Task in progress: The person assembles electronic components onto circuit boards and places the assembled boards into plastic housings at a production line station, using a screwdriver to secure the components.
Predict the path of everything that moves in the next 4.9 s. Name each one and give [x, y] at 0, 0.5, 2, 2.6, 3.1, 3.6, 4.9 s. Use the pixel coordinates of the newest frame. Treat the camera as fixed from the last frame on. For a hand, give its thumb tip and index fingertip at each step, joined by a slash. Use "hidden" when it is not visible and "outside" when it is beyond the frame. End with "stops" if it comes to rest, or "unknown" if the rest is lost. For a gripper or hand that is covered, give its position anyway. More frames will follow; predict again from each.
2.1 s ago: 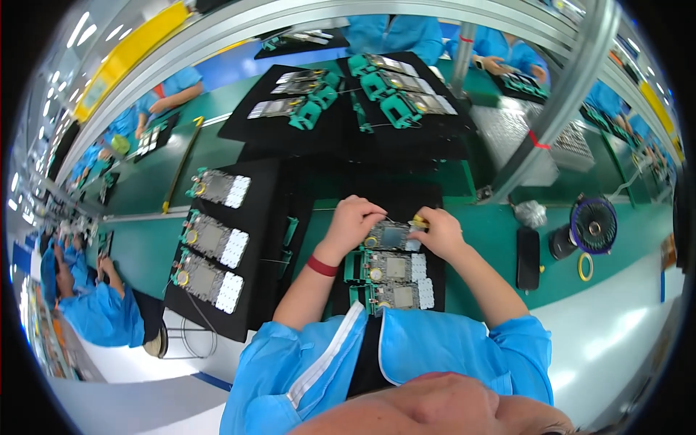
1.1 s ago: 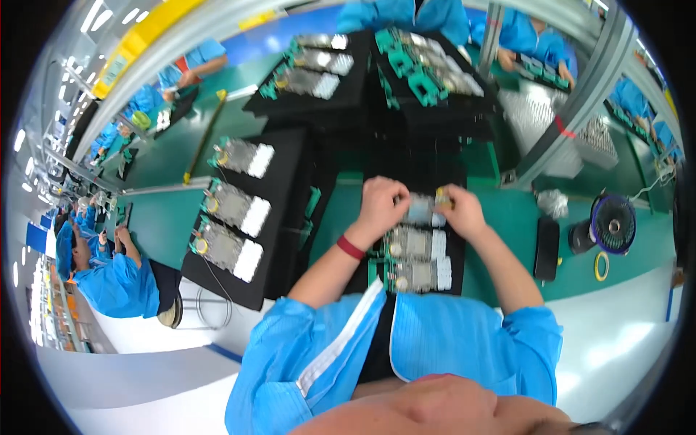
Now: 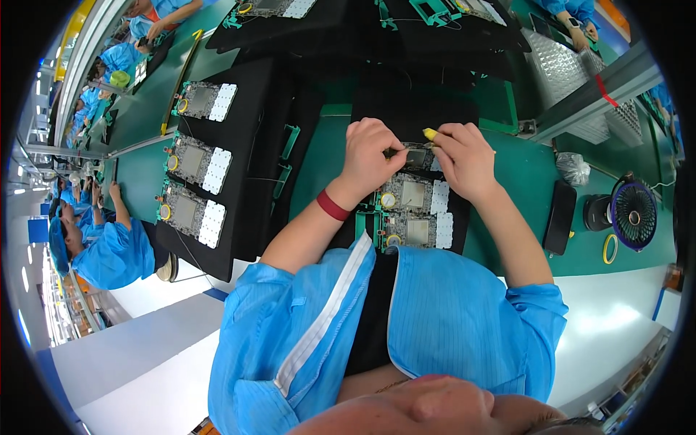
small yellow-wrapped hand tool: [437, 147] [433, 152] [437, 177] [431, 180] [416, 180] [449, 185] [429, 213]
circuit board with green end piece: [415, 158] [414, 160] [413, 135] stops
circuit board with green end piece: [409, 195] [409, 195] [410, 191] [411, 193] [410, 194] [406, 181] [406, 173]
left hand: [402, 152]/[396, 152] [402, 154]/[397, 154] [396, 185]/[396, 181] [396, 185]/[394, 184] [397, 183]/[393, 183] [386, 197]/[387, 184] [391, 225]/[387, 227]
right hand: [437, 150]/[437, 136] [430, 153]/[427, 144] [425, 192]/[436, 174] [426, 192]/[434, 175] [419, 184]/[418, 176] [440, 190]/[444, 172] [425, 228]/[433, 210]

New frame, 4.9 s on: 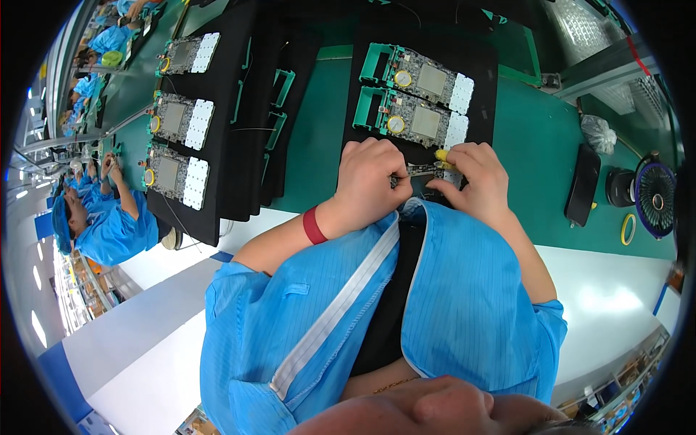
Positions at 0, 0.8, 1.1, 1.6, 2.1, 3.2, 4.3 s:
small yellow-wrapped hand tool: [444, 165] [424, 169] [442, 139] [436, 122] [493, 128] [369, 104] [486, 155]
circuit board with green end piece: [416, 120] [416, 120] [416, 120] [415, 132] [178, 84] stops
black foam tray: [419, 124] [419, 124] [419, 124] [419, 124] [419, 124] [207, 138] [204, 76]
left hand: [400, 178]/[396, 180] [400, 179]/[395, 180] [390, 138]/[383, 112] [391, 137]/[397, 105] [356, 176]/[336, 121] [113, 209]/[107, 171] [402, 117]/[403, 105]
right hand: [438, 182]/[448, 162] [428, 174]/[427, 166] [448, 138]/[445, 135] [435, 127]/[435, 118] [479, 139]/[493, 108] [297, 66]/[311, 77] [480, 152]/[475, 156]

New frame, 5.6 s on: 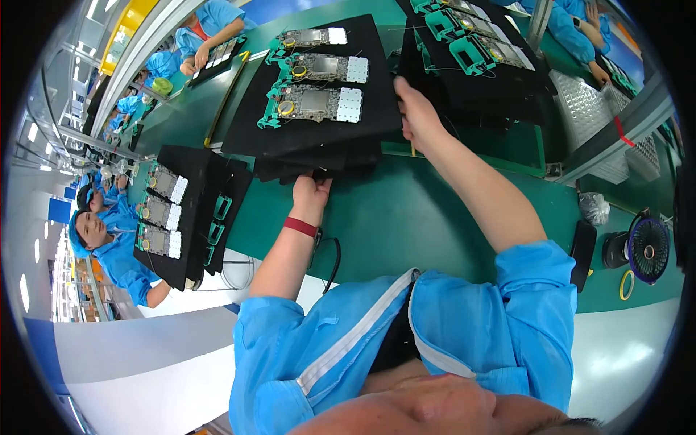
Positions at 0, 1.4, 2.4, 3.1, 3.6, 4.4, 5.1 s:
small yellow-wrapped hand tool: [412, 136] hidden hidden [516, 189] [486, 153] [480, 159] [480, 160]
stack of black foam trays: [318, 96] [337, 195] [444, 218] [435, 235] [427, 234] stops
circuit board with green end piece: [310, 38] [310, 38] [310, 38] [310, 38] [433, 147] [442, 161] [442, 169]
left hand: [306, 162]/[310, 157] [266, 209]/[287, 200] [372, 216]/[381, 190] [343, 223]/[357, 196] [419, 129]/[417, 123] [430, 165]/[421, 156] [425, 165]/[416, 163]
right hand: [393, 88]/[390, 94] [414, 192]/[409, 188] [497, 242]/[496, 226] [493, 201]/[512, 169] [467, 173]/[479, 141] [463, 183]/[481, 148] [480, 163]/[473, 153]

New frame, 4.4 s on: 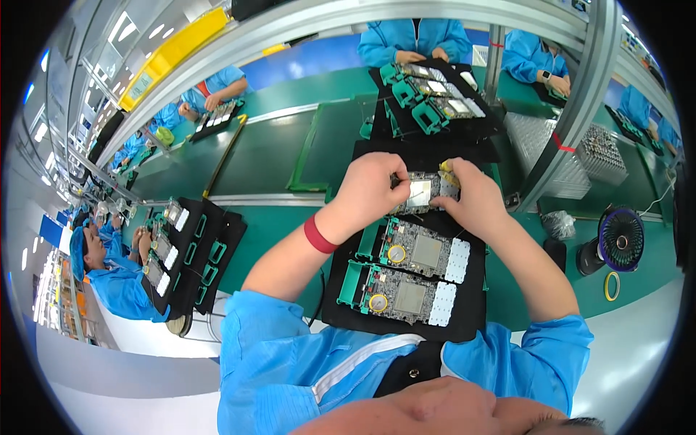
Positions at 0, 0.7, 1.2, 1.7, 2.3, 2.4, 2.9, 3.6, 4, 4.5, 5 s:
small yellow-wrapped hand tool: [449, 178] [447, 174] [436, 178] [435, 179] [420, 183] [419, 185] [419, 173] [414, 180] [407, 183] [454, 240] [441, 215]
circuit board with green end piece: [419, 191] [419, 195] [418, 196] [418, 197] [420, 199] [418, 200] [411, 198] [407, 200] [405, 202] [410, 180] [410, 180]
circuit board with green end piece: [419, 249] [419, 249] [419, 249] [419, 249] [419, 249] [419, 249] [419, 249] [419, 249] [419, 249] [417, 255] [410, 233]
left hand: [407, 185]/[399, 179] [402, 185]/[395, 183] [400, 187]/[394, 187] [401, 188]/[395, 188] [401, 192]/[396, 190] [402, 195]/[397, 192] [385, 193]/[393, 179] [384, 191]/[387, 184] [387, 192]/[388, 187] [383, 207]/[383, 191] [394, 225]/[391, 219]
right hand: [437, 201]/[449, 169] [447, 177]/[441, 169] [433, 184]/[432, 175] [433, 185]/[431, 175] [425, 186]/[423, 179] [427, 187]/[424, 182] [408, 185]/[413, 175] [409, 190]/[411, 178] [406, 189]/[404, 183] [439, 250]/[452, 225] [428, 231]/[439, 214]

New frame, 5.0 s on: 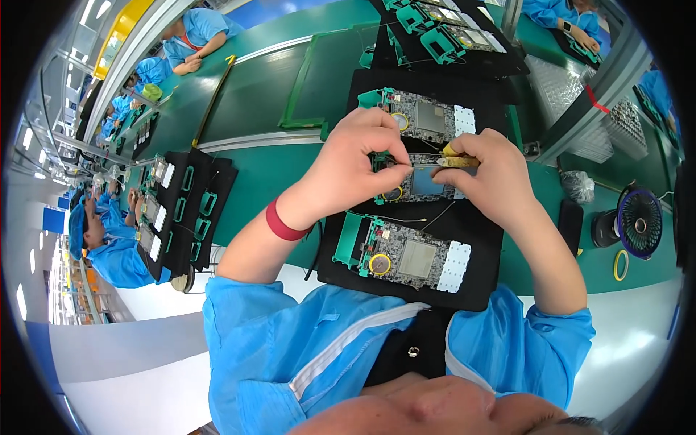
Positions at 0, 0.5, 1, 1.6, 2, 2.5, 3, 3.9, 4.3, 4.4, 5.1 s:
small yellow-wrapped hand tool: [458, 162] [453, 170] [452, 171] [453, 172] [452, 171] [444, 179] [428, 169] [419, 167] [414, 165] [414, 165] [409, 162]
circuit board with green end piece: [420, 181] [421, 184] [421, 184] [421, 185] [420, 185] [420, 186] [419, 187] [406, 189] [405, 190] [405, 190] [412, 189]
left hand: [401, 170]/[398, 163] [404, 179]/[400, 175] [395, 180]/[393, 178] [397, 180]/[392, 178] [401, 179]/[392, 179] [400, 177]/[392, 179] [398, 181]/[393, 176] [384, 178]/[388, 165] [383, 180]/[386, 171] [382, 179]/[386, 170] [386, 175]/[388, 163]
right hand: [441, 179]/[456, 160] [439, 184]/[451, 165] [438, 184]/[451, 166] [440, 185]/[451, 166] [441, 186]/[452, 164] [441, 190]/[444, 165] [433, 171]/[433, 164] [407, 175]/[414, 162] [406, 175]/[412, 168] [406, 174]/[413, 167] [417, 164]/[419, 152]

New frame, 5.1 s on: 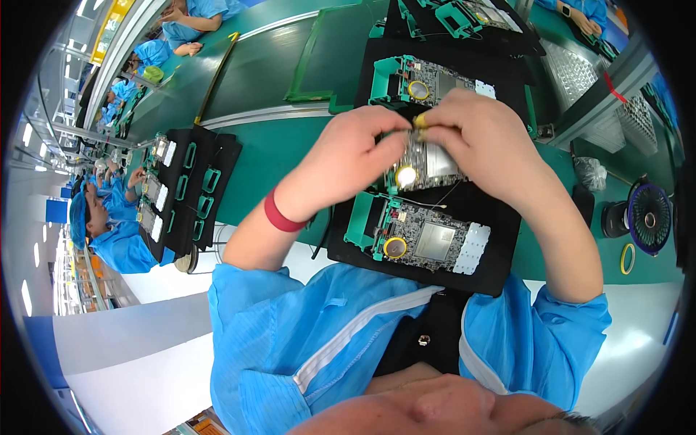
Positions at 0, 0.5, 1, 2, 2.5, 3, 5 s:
small yellow-wrapped hand tool: [426, 133] [475, 226] [468, 193] [466, 197] [462, 197] [445, 200] [423, 202]
circuit board with green end piece: [430, 161] [428, 139] stops
circuit board with green end piece: [423, 238] [427, 235] [426, 209] [427, 212] [426, 212] [426, 212] [410, 220]
left hand: [402, 145]/[405, 133] [397, 216]/[406, 207] [400, 200]/[398, 199] [399, 202]/[394, 205] [397, 203]/[394, 206] unknown
right hand: [435, 135]/[436, 123] [459, 239]/[473, 213] [454, 208]/[469, 186] [453, 211]/[466, 190] [452, 212]/[461, 188] [447, 208]/[447, 190] [416, 212]/[422, 200]

